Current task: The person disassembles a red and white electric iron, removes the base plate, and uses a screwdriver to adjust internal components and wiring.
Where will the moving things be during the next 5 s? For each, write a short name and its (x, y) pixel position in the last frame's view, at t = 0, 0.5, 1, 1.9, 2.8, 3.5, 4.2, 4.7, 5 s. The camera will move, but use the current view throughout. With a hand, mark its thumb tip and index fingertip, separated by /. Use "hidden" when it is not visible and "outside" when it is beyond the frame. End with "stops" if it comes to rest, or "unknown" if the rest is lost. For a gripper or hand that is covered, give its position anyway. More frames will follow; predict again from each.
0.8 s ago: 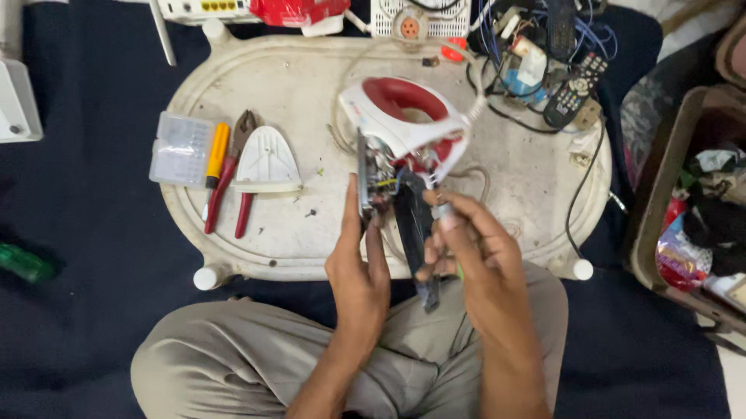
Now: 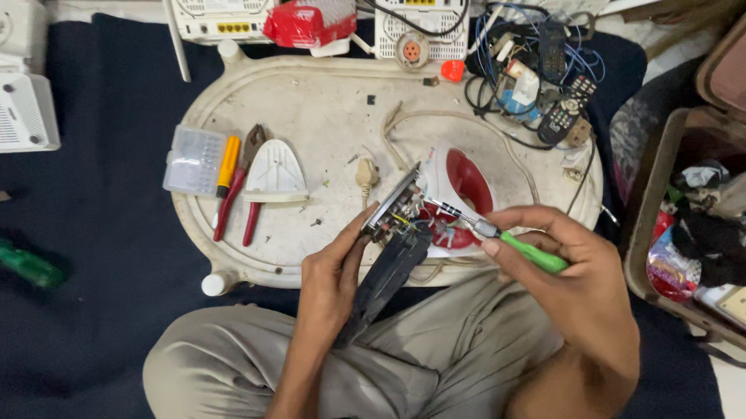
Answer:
green-handled screwdriver: (508, 239) (516, 204) (452, 188) (453, 192) (451, 206) (454, 209) (447, 207) (464, 212) (473, 208)
iron base plate with black cover: (390, 242) (387, 249) (388, 255) (384, 259) stops
red and white iron housing: (457, 200) (456, 221) (445, 240) (433, 250) stops
left hand: (366, 241)/(370, 205) (364, 246)/(370, 216) (365, 245)/(377, 214) (364, 248)/(381, 217) (358, 249)/(375, 217) (361, 248)/(378, 217) (362, 248)/(379, 217) (367, 250)/(387, 218) (366, 252)/(387, 224)
right hand: (493, 251)/(497, 216) (527, 181)/(546, 166) (448, 190)/(442, 173) (441, 196)/(439, 184) (431, 219)/(454, 197) (419, 212)/(428, 201) (419, 215)/(408, 181) (494, 181)/(454, 230) (492, 168)/(475, 232)

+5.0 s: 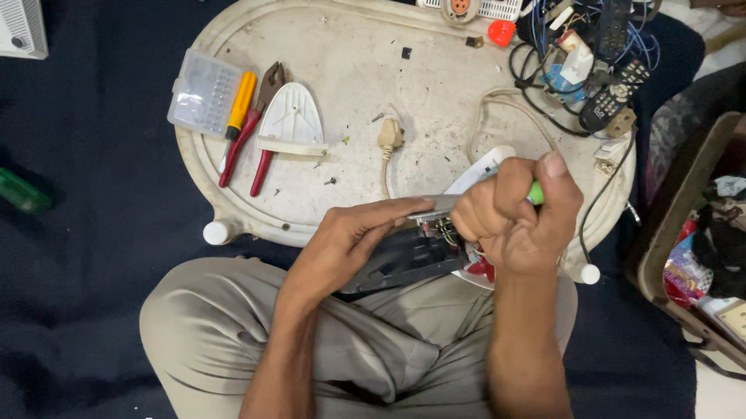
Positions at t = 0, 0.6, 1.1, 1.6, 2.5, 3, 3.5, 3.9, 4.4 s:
green-handled screwdriver: (533, 193) (491, 210) (497, 193) (497, 185) (494, 188) (497, 183) (493, 179) (493, 174) (499, 174)
right hand: (567, 150)/(527, 220) (504, 212)/(495, 180) (536, 196)/(524, 162) (502, 192)/(534, 154) (481, 190)/(519, 152) (482, 183)/(503, 147) (483, 181)/(501, 138) (480, 188)/(512, 139) (500, 181)/(518, 128)

